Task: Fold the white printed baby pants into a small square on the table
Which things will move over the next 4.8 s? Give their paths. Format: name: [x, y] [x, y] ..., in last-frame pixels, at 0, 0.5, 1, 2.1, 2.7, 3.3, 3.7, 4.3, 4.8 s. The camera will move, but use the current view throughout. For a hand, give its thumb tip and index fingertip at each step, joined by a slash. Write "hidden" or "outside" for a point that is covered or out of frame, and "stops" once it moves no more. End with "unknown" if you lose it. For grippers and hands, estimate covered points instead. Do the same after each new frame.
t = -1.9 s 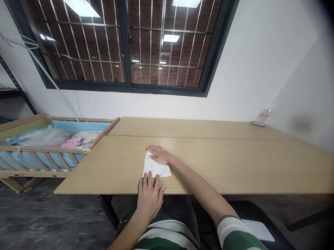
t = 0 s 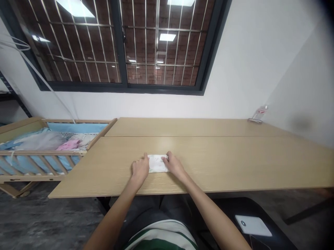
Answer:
white printed baby pants: [158, 163] [157, 162] [156, 163] [156, 153] [157, 158] [156, 157] [156, 160] [158, 159] [150, 170]
left hand: [147, 158]/[146, 158] [163, 167]/[157, 155] [159, 173]/[152, 160] [151, 157]/[148, 152] [164, 172]/[157, 164] [169, 177]/[160, 168] [168, 177]/[160, 165] [152, 161]/[146, 161] [146, 171]/[144, 175]
right hand: [164, 157]/[166, 158] [155, 172]/[152, 157] [160, 168]/[161, 157] [162, 144]/[163, 139] [153, 152]/[150, 145] [150, 164]/[144, 160] [155, 154]/[152, 147] [164, 146]/[162, 143] [154, 166]/[154, 163]

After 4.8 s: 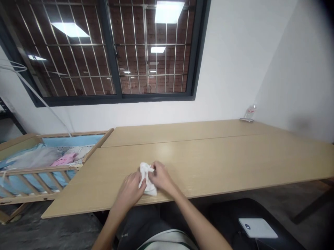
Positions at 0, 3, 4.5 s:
white printed baby pants: [148, 178] [127, 176] [155, 170]
left hand: [143, 179]/[141, 183] [83, 151]/[81, 147] [147, 157]/[145, 152]
right hand: [151, 173]/[151, 170] [160, 148]/[156, 142] [164, 152]/[161, 148]

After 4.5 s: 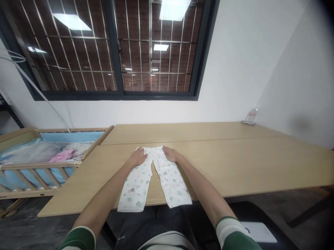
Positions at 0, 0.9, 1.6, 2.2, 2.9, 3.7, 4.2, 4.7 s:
white printed baby pants: [155, 170] [150, 170] [142, 176] [139, 179] [138, 175] [138, 178] [153, 176] [152, 177]
left hand: [147, 156]/[145, 151] [187, 198]/[184, 196] [142, 195]/[138, 205] [125, 201]/[122, 214] [138, 220]/[136, 205] [129, 214]/[137, 200] [154, 210]/[157, 198] [143, 206]/[149, 199]

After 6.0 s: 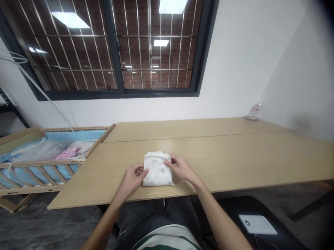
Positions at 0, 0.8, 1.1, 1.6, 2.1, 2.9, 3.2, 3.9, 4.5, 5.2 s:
white printed baby pants: [158, 169] [157, 166] [156, 166] [156, 169] [156, 167] [160, 170] [159, 166] [159, 167] [160, 165] [155, 160]
left hand: [148, 168]/[147, 169] [167, 197]/[160, 183] [168, 197]/[162, 181] [167, 194]/[162, 177] [148, 183]/[151, 181] [149, 170]/[150, 166] [150, 165]/[149, 159] [166, 175]/[157, 162] [157, 174]/[155, 162] [150, 163]/[146, 158]
right hand: [164, 160]/[164, 163] [142, 185]/[134, 176] [146, 174]/[140, 167] [148, 161]/[145, 153] [161, 180]/[159, 173] [167, 163]/[166, 161] [166, 158]/[166, 156] [163, 166]/[162, 156] [168, 173]/[162, 159] [158, 151]/[161, 144]

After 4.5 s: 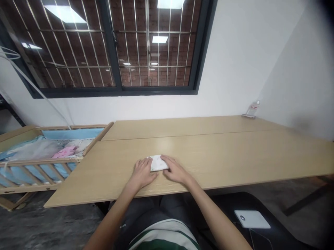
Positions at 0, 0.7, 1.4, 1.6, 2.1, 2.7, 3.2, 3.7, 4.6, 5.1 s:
white printed baby pants: [158, 163] [153, 158] [152, 158] [151, 160] [152, 160] [148, 170] [94, 232] [116, 227] [100, 230] [78, 236]
left hand: [155, 171]/[153, 160] [148, 161]/[144, 156] [162, 179]/[155, 169] [163, 177]/[155, 167] [156, 170]/[152, 164] [144, 170]/[141, 174] [87, 228]/[78, 241] [113, 235]/[112, 232] [87, 222]/[86, 228] unknown
right hand: [166, 170]/[160, 157] [156, 149]/[159, 142] [148, 170]/[140, 166] [151, 162]/[146, 157] [158, 148]/[157, 142] [151, 166]/[151, 162] [102, 233]/[106, 220] [117, 219]/[119, 217] [117, 222]/[116, 221] [109, 221]/[102, 219]

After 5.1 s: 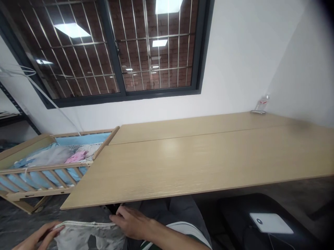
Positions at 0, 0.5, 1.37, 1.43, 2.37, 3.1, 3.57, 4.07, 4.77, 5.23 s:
white printed baby pants: [91, 237] [127, 182] [162, 173] [163, 174] [158, 165] [159, 165] [157, 165] [155, 165] [148, 173] [146, 173]
right hand: [120, 224]/[113, 222] [157, 154]/[151, 147] [173, 150]/[173, 153] [173, 152]/[173, 154] unknown

